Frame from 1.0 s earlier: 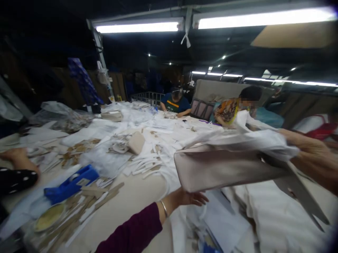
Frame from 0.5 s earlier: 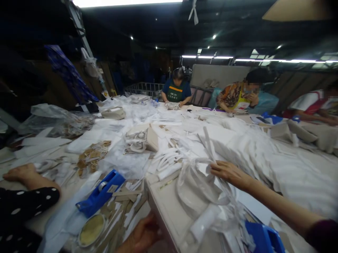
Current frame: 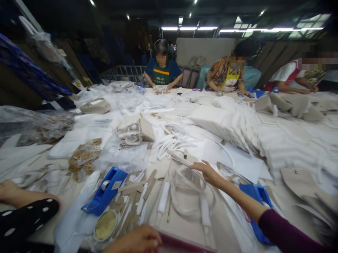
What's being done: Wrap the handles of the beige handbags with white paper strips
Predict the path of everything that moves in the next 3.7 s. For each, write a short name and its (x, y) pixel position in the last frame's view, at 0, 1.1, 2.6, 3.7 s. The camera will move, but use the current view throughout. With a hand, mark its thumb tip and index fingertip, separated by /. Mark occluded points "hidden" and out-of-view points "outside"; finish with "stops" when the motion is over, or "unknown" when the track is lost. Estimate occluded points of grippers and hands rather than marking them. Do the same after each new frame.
beige handbag: (182, 207) (188, 202) stops
plastic-wrapped beige strap: (189, 188) (190, 178) (204, 153) (197, 147)
left hand: (158, 228)/(161, 232) (209, 204)/(209, 211) (168, 151)/(171, 156) (166, 151)/(165, 147)
right hand: (204, 174)/(192, 169) (213, 191)/(213, 187) (235, 143)/(239, 140) (221, 167)/(224, 164)

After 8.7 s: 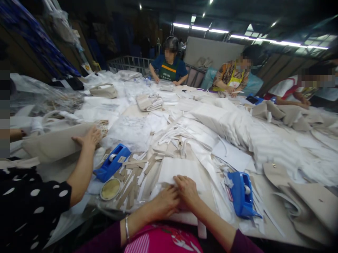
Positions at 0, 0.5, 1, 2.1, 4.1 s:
left hand: (179, 212)/(189, 202) (145, 200)/(160, 191) unknown
right hand: (179, 186)/(174, 181) (170, 189)/(168, 179) (167, 185)/(164, 180) (208, 201)/(198, 192) unknown

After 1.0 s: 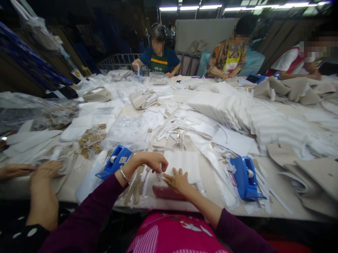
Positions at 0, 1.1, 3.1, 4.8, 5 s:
white foam sheet: (182, 166) (179, 164) (177, 168) hidden (196, 179)
plastic-wrapped beige strap: (195, 135) (195, 135) hidden (199, 159) (220, 185)
right hand: (165, 179)/(163, 174) (207, 189)/(196, 182) unknown

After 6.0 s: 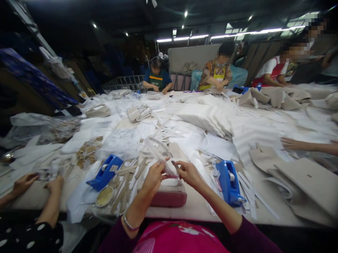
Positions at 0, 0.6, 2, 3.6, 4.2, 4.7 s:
plastic-wrapped beige strap: (166, 164) (164, 167) (175, 156) (170, 160) (171, 160) (168, 157)
left hand: (167, 162)/(170, 159) (168, 169)/(168, 165) (177, 160)/(175, 158) (172, 152)/(173, 155) (170, 152)/(170, 156) (171, 155)/(170, 160)
right hand: (177, 169)/(173, 168) (174, 168)/(171, 170) (173, 170)/(176, 171) (171, 167)/(171, 167) (173, 165)/(174, 165) (181, 163)/(182, 162)

